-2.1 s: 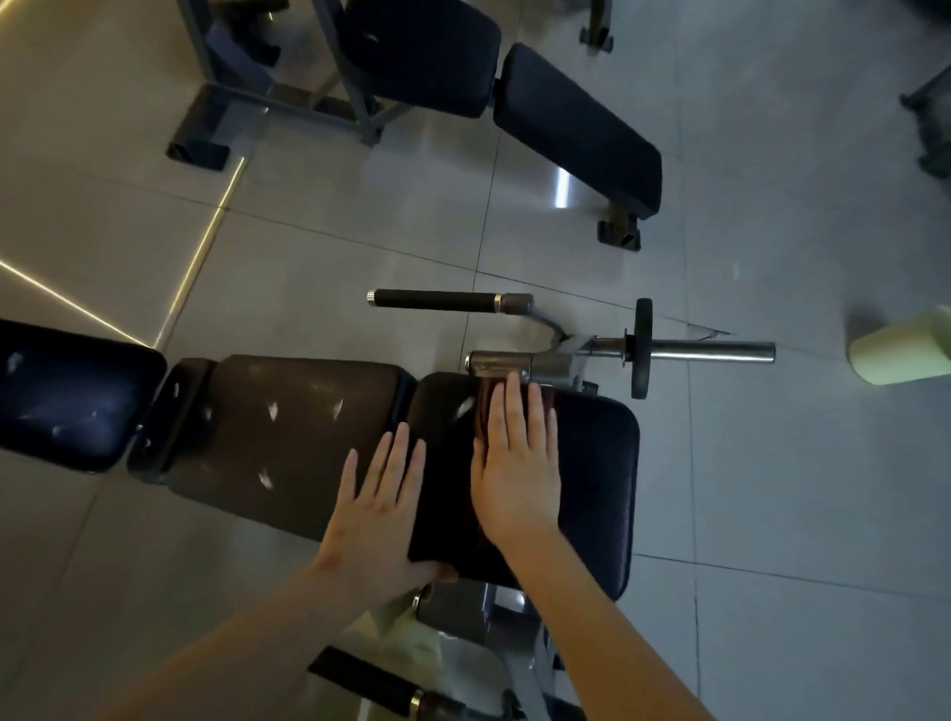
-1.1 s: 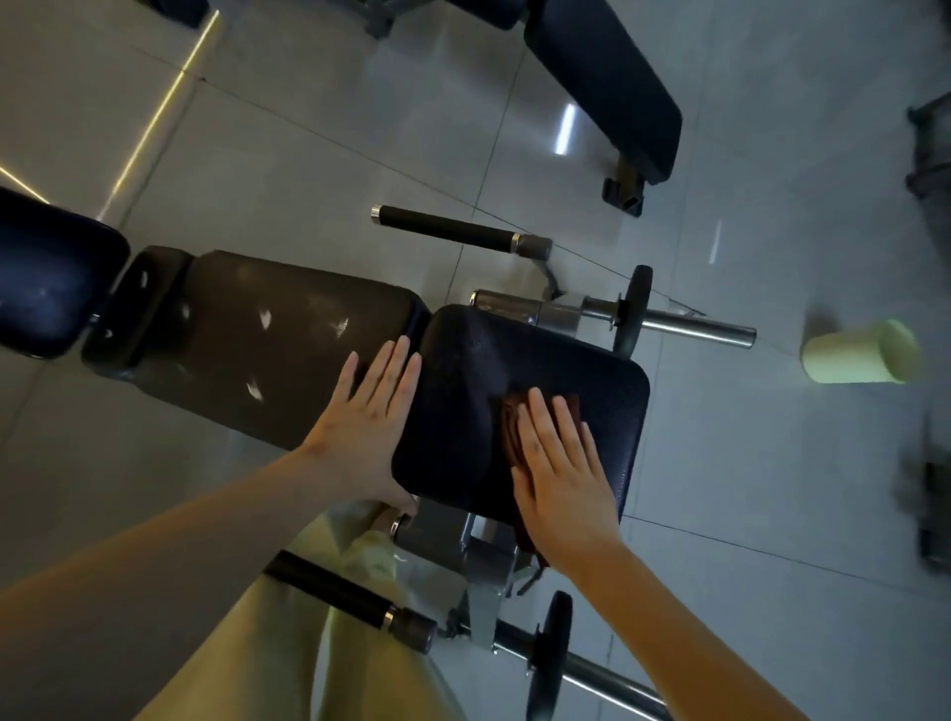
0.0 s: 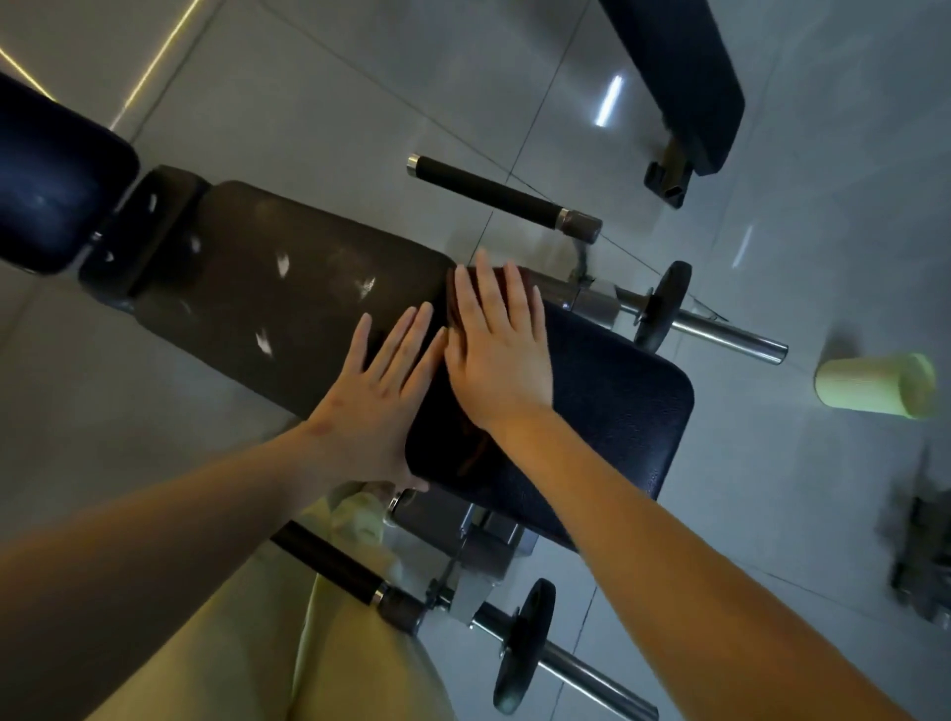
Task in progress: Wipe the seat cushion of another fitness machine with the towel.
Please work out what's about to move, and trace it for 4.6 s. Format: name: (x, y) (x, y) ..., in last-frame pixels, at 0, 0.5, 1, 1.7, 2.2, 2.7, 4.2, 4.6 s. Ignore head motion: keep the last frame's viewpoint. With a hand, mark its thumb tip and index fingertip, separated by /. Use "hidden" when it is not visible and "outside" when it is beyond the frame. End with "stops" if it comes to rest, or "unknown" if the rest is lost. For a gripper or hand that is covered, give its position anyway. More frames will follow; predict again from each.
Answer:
dark brown towel: (487, 317) (446, 421) (455, 398) (487, 372) (499, 326) (563, 367) (474, 366) (493, 344)
left hand: (435, 492)/(434, 334) (420, 454)/(396, 317) (412, 422)/(398, 316) (428, 456)/(399, 318) (374, 399)/(399, 315) (406, 445)/(397, 322) (528, 414)/(522, 352) (524, 391)/(535, 330)
right hand: (455, 325)/(470, 269) (428, 464)/(418, 400) (417, 420)/(439, 358) (465, 392)/(476, 330) (466, 336)/(512, 279) (546, 357)/(600, 320) (559, 442)/(587, 387) (560, 440)/(589, 385)

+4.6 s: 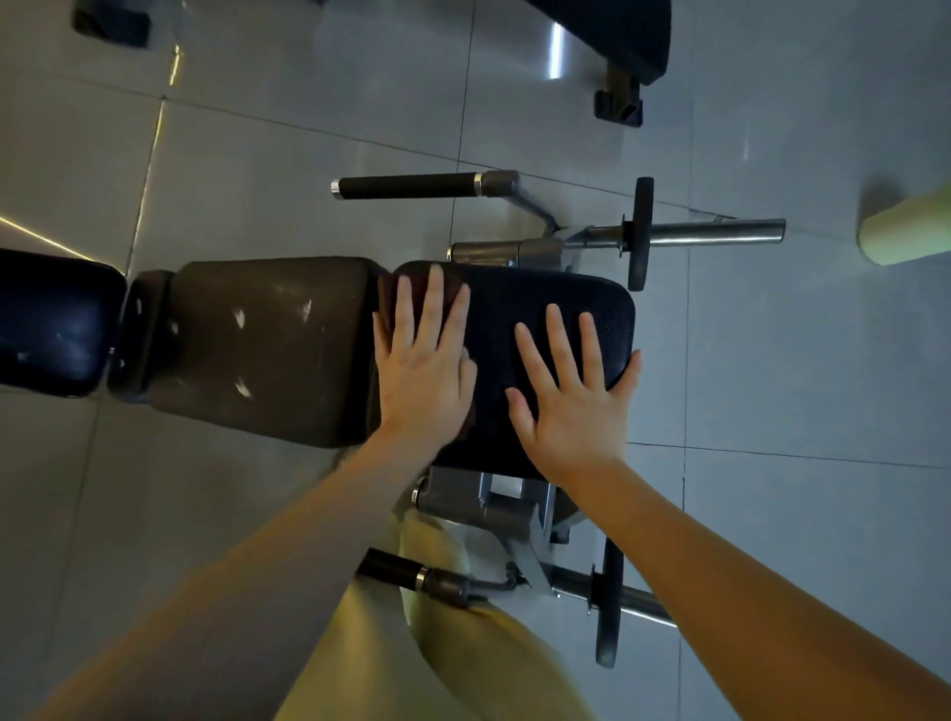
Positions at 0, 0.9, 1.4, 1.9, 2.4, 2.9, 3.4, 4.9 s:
dark brown towel: (421, 320) (440, 402) (485, 319) (477, 304) (565, 350) (575, 373) (663, 446) (614, 420)
left hand: (462, 352)/(459, 294) (467, 455)/(466, 383) (528, 363)/(523, 277) (432, 342)/(441, 292) (461, 362)/(467, 301) (507, 407)/(516, 328) (623, 404)/(606, 324) (600, 390)/(608, 317)
right hand: (513, 386)/(528, 326) (513, 385)/(527, 323) (536, 393)/(561, 313) (438, 339)/(466, 277) (519, 387)/(565, 334) (545, 435)/(562, 360) (681, 434)/(689, 394) (611, 439)/(634, 387)

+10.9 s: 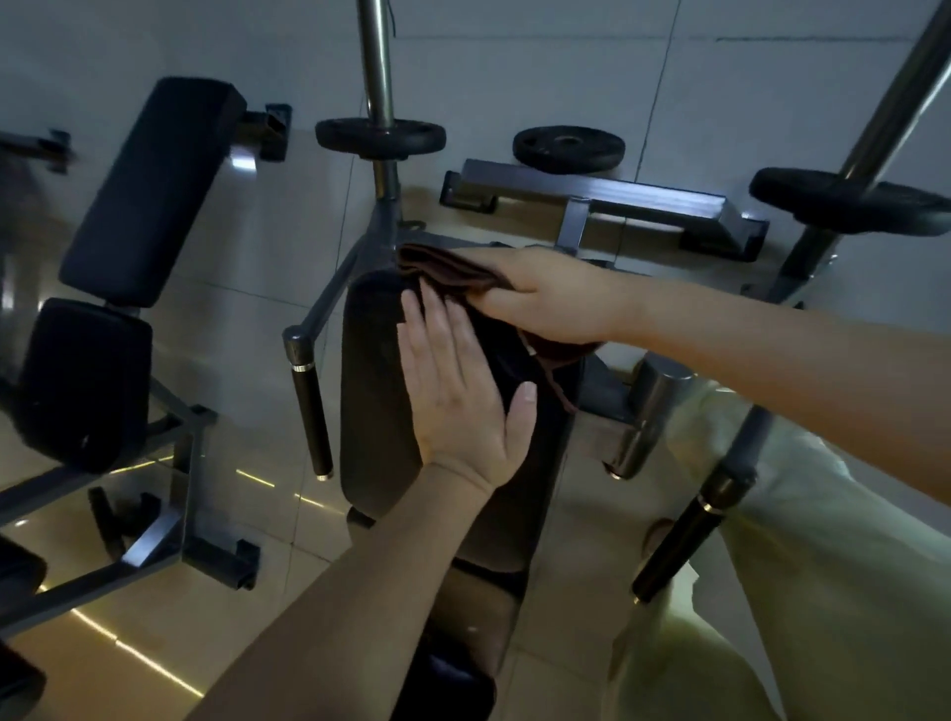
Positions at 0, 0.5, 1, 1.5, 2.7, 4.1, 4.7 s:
dark brown towel: (475, 282) (576, 423) (578, 322) (553, 457) (571, 433) (583, 395) (555, 494)
left hand: (515, 353)/(436, 291) (545, 399)/(530, 314) (542, 402)/(523, 311) (535, 399)/(520, 313) (535, 404)/(517, 317) (534, 407)/(532, 320) (542, 425)/(518, 342)
right hand: (468, 287)/(431, 250) (541, 444)/(611, 375) (554, 356)/(615, 285) (525, 481)/(585, 409) (564, 433)/(600, 374) (577, 385)/(613, 330) (545, 495)/(576, 440)

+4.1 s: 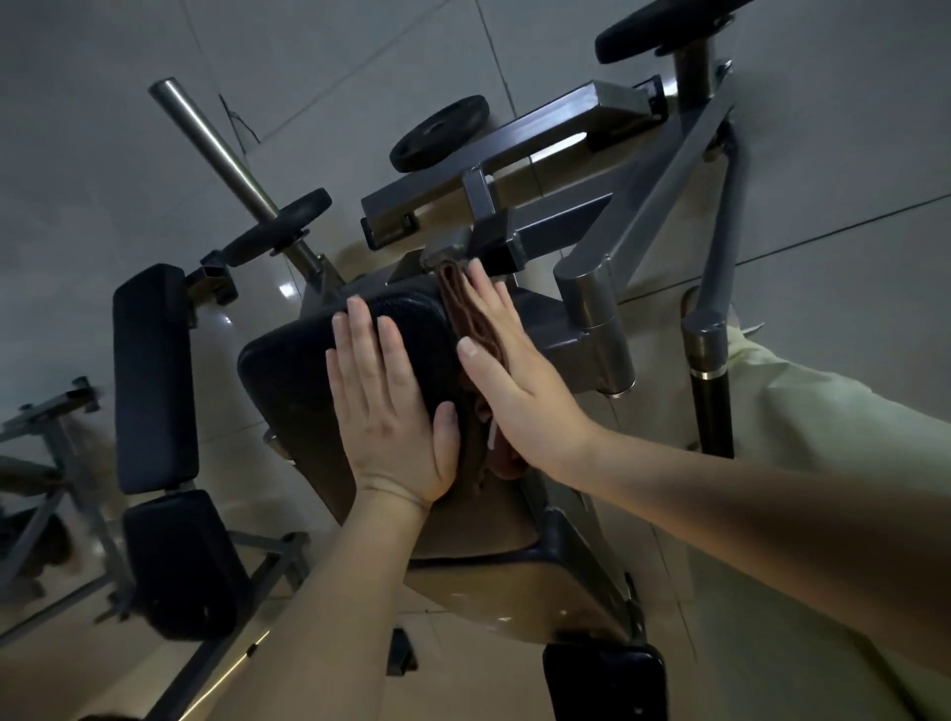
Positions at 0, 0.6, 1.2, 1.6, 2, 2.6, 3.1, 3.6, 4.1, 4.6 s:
dark brown towel: (475, 345) (520, 449) (535, 478) (452, 298) (530, 488) (501, 416) (422, 257) (513, 443) (432, 298) (305, 390)
left hand: (444, 381)/(376, 307) (458, 393)/(387, 334) (459, 401)/(385, 339) (461, 404)/(382, 342) (458, 408)/(386, 341) (452, 407)/(379, 343) (451, 410)/(389, 341) (450, 407)/(388, 339) (456, 404)/(394, 336) (404, 459)/(349, 474)
right hand: (461, 339)/(466, 270) (509, 455)/(510, 389) (528, 486)/(527, 423) (446, 319)/(446, 259) (517, 514)/(531, 440) (482, 448)/(510, 363) (408, 291)/(424, 207) (488, 455)/(510, 374) (409, 310)/(390, 215) (341, 431)/(265, 424)

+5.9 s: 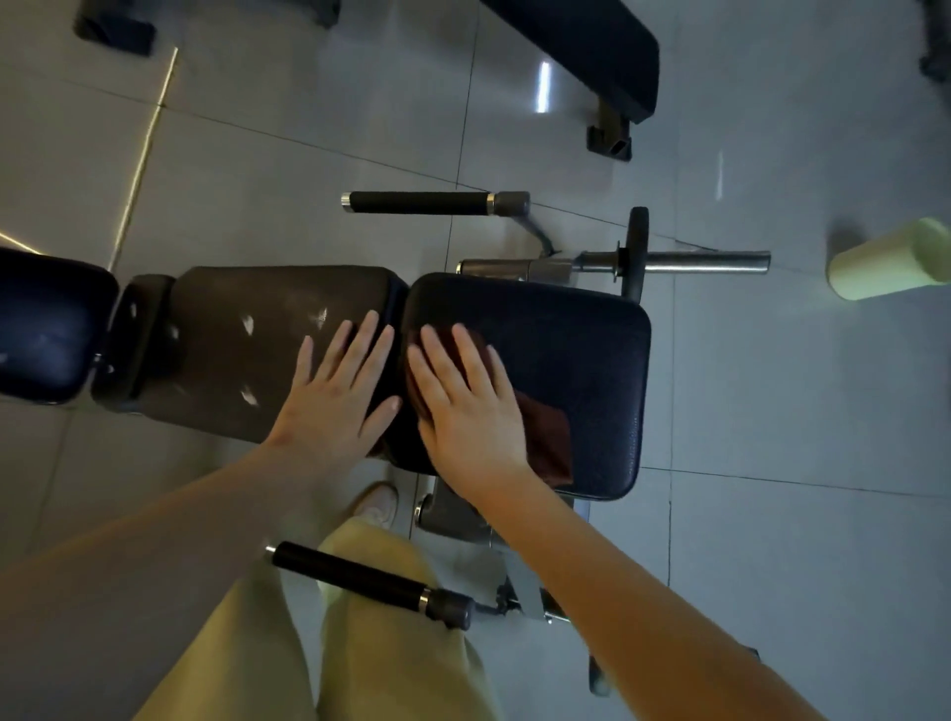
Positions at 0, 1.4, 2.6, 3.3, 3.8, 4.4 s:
dark brown towel: (498, 413) (455, 419) (494, 440) (541, 449) (575, 394) (555, 394)
left hand: (396, 394)/(382, 328) (366, 395)/(366, 331) (409, 392)/(406, 325) (475, 409)/(478, 334) (499, 388)/(493, 313) (472, 369)/(464, 304)
right hand: (424, 411)/(424, 351) (382, 419)/(384, 358) (455, 440)/(465, 382) (501, 442)/(520, 390) (535, 369)/(546, 317) (508, 378)/(521, 320)

